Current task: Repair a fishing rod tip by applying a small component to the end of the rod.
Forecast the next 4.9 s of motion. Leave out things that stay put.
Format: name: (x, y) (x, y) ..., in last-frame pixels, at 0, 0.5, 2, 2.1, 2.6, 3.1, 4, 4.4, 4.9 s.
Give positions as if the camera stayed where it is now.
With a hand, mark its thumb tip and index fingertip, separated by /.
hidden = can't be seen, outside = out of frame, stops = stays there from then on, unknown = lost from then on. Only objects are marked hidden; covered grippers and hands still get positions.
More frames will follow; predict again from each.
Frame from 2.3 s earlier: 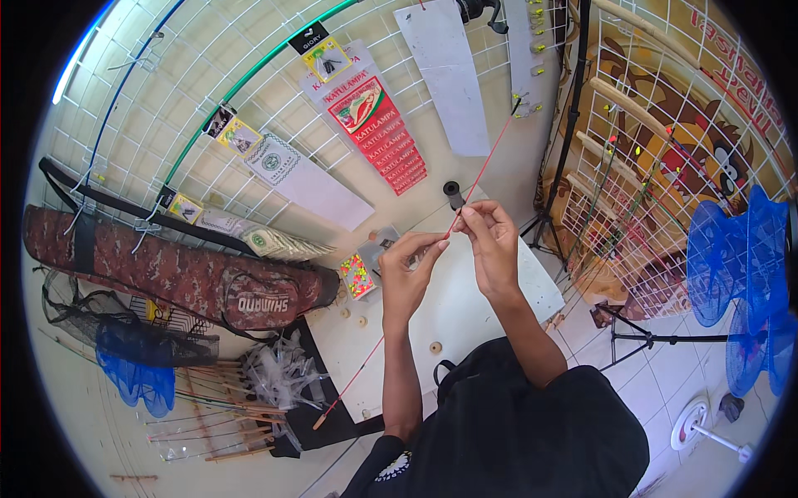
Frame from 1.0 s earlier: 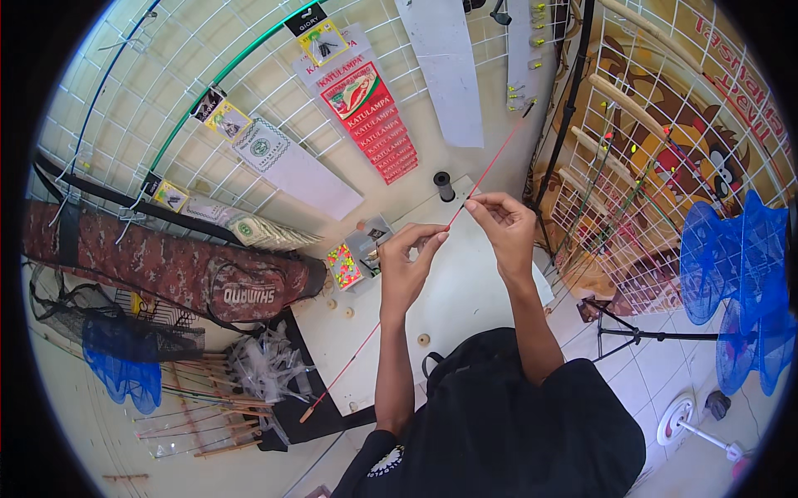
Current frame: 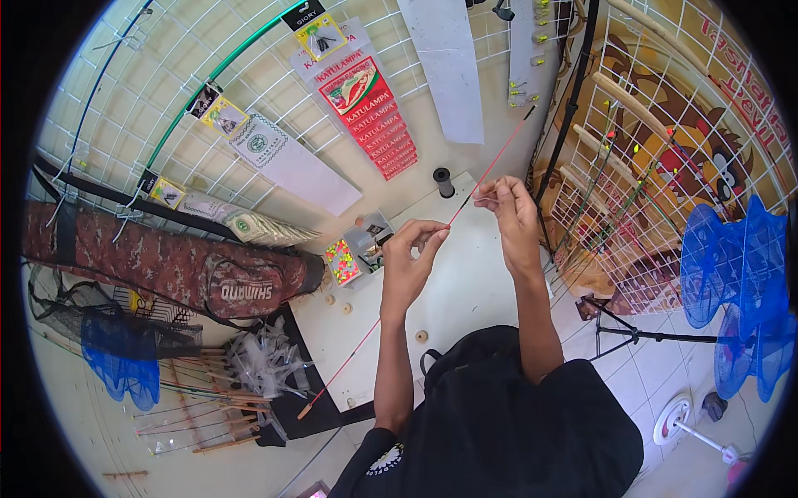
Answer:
thin red fishing rod with wooden handle: (449, 224) (448, 223) (450, 220) (453, 219) (461, 201) stops
left hand: (444, 234)/(443, 228) (448, 226)/(439, 207) (474, 216)/(472, 205) (471, 212)/(469, 195) (462, 208)/(461, 196) (452, 204)/(455, 197) stops
right hand: (503, 183)/(490, 187) (505, 191)/(510, 182) (492, 208)/(492, 203) (502, 196)/(503, 192) (527, 151)/(524, 145) (530, 129)/(535, 119) (525, 112)/(522, 108) (527, 109)/(524, 105) (532, 112)/(526, 107)

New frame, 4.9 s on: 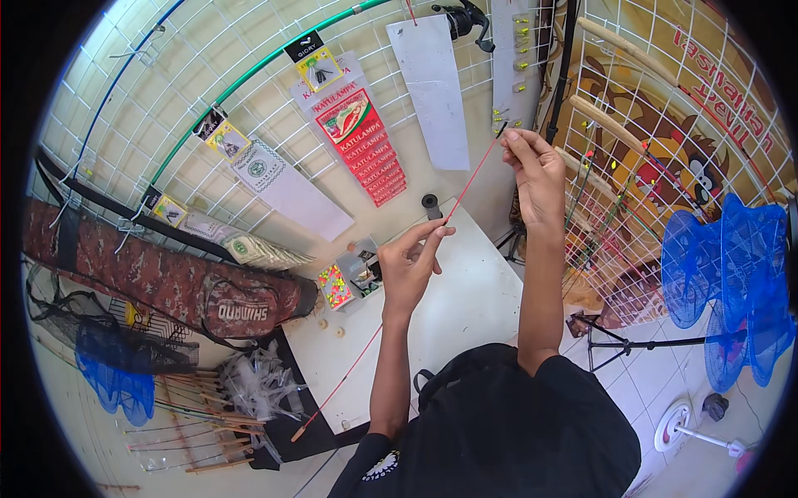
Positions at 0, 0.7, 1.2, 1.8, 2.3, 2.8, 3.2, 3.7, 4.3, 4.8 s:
thin red fishing rod with wooden handle: (445, 223) (445, 224) (446, 223) (444, 225) (446, 224) (446, 225) (443, 225) (422, 247) (405, 324) (417, 356)
left hand: (440, 230)/(443, 221) (440, 231)/(443, 223) (440, 230)/(444, 223) (439, 231)/(442, 222) (440, 234)/(443, 225) (442, 234)/(445, 223) (440, 231)/(442, 223) (435, 231)/(438, 222) (465, 259)/(464, 247) (362, 347)/(350, 344)
right hand: (511, 138)/(506, 133) (511, 136)/(505, 133) (514, 133)/(508, 130) (514, 133)/(506, 132) (513, 132)/(506, 121) (512, 128)/(511, 121) (509, 131)/(511, 125) (504, 172)/(507, 168) (512, 216)/(509, 214) (526, 228)/(527, 229)

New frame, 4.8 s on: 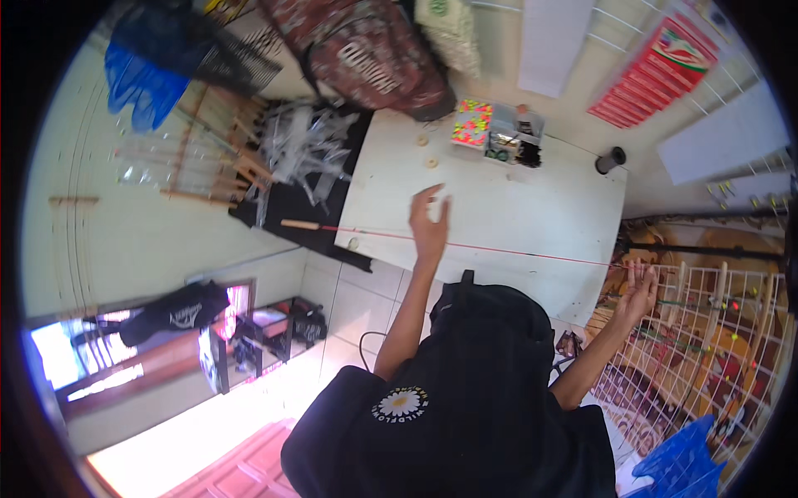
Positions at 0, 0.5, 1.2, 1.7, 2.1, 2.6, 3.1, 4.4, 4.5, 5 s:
thin red fishing rod with wooden handle: (471, 247) (461, 230) (455, 218) (467, 218) (467, 220) (477, 221) (475, 221) (464, 219) (463, 220) (476, 223)
left hand: (448, 201)/(439, 187) (373, 229)/(372, 229) (389, 215)/(385, 216) (388, 211)/(381, 218) (381, 212)/(380, 221) (376, 214)/(377, 216) (364, 213)/(365, 215) (387, 209)/(385, 217) (383, 209)/(385, 219) (479, 227)/(476, 225)
right hand: (650, 268)/(646, 267) (644, 241)/(641, 239) (628, 230)/(628, 230) (623, 235)/(624, 234) (604, 247)/(607, 246) (635, 256)/(633, 255) (689, 266)/(688, 265) (559, 261)/(562, 258) stops

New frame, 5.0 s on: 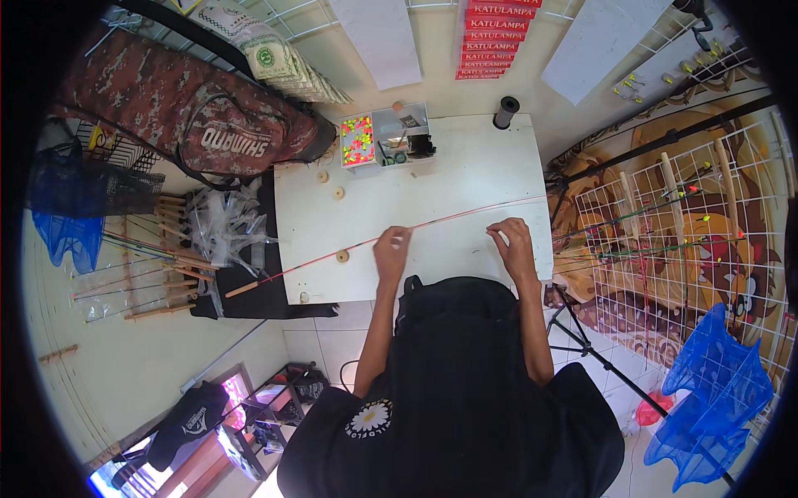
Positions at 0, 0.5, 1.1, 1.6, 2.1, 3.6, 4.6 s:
thin red fishing rod with wooden handle: (401, 230) (406, 233) (386, 230) (379, 233) (385, 244) (404, 237) (404, 237)
left hand: (407, 233)/(404, 232) (447, 226)/(446, 215) (439, 211)/(440, 209) (430, 213)/(434, 211) (436, 231)/(439, 230) (360, 163)/(360, 156) (389, 209)/(387, 206)
right hand: (492, 233)/(494, 229) (584, 174)/(585, 169) (692, 141)/(692, 135) (723, 166)/(724, 160) (542, 194)/(542, 191) (486, 223)/(489, 225) (492, 234)/(495, 232)

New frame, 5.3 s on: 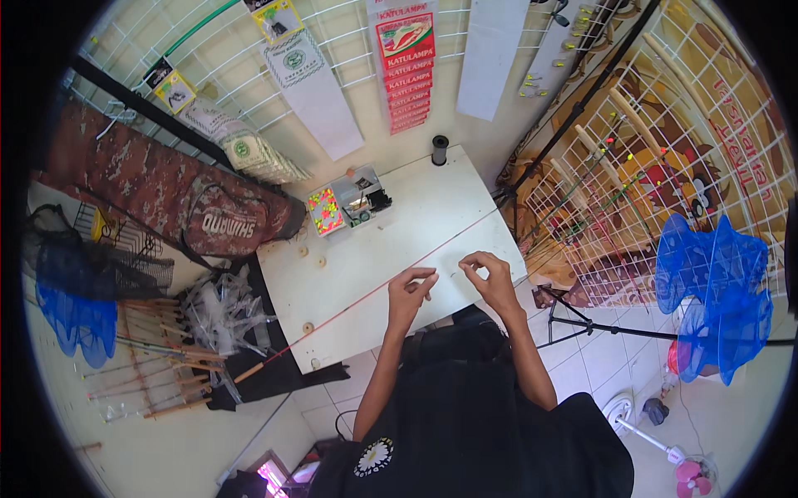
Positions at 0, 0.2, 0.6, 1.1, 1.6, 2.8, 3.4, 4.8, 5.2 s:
small orange fishing float: (435, 276) (449, 264) (471, 249) (483, 241) (477, 238) (477, 234) (481, 234) (477, 229) (467, 215)
left hand: (435, 277)/(432, 273) (450, 266)/(446, 261) (468, 249)/(464, 244) (482, 243)/(479, 239) (476, 240)/(470, 242) (478, 237)/(473, 237) (482, 238)/(475, 239) (459, 215)/(455, 216) (442, 195)/(437, 198)
right hand: (463, 269)/(464, 266) (468, 262)/(470, 259) (486, 247)/(485, 245) (499, 240)/(501, 235) (493, 241)/(496, 232) unknown

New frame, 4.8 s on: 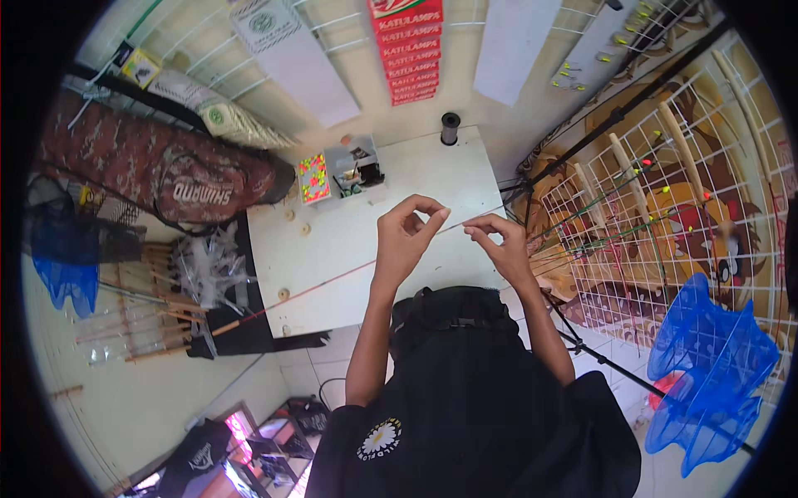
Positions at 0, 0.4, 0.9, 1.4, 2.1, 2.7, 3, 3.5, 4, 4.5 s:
small orange fishing float: (468, 230) (461, 212) (471, 204) (472, 206) (464, 218) (462, 215) hidden hidden hidden (487, 203)
left hand: (445, 215)/(440, 214) (429, 187)/(424, 189) (415, 157)/(418, 161) (476, 190)/(470, 191) (477, 186)/(475, 192) (477, 192)/(473, 197) (483, 198)/(480, 197) (482, 195)/(479, 197) (475, 179)/(470, 182) (456, 163)/(453, 166)
right hand: (472, 230)/(468, 225) (467, 215)/(464, 211) (478, 206)/(475, 203) (481, 206)/(483, 202) (483, 208)/(480, 204) (484, 216)/(478, 207) (489, 208)/(489, 197) (494, 205)/(501, 202) (485, 203)/(485, 202) (495, 202)/(489, 201)

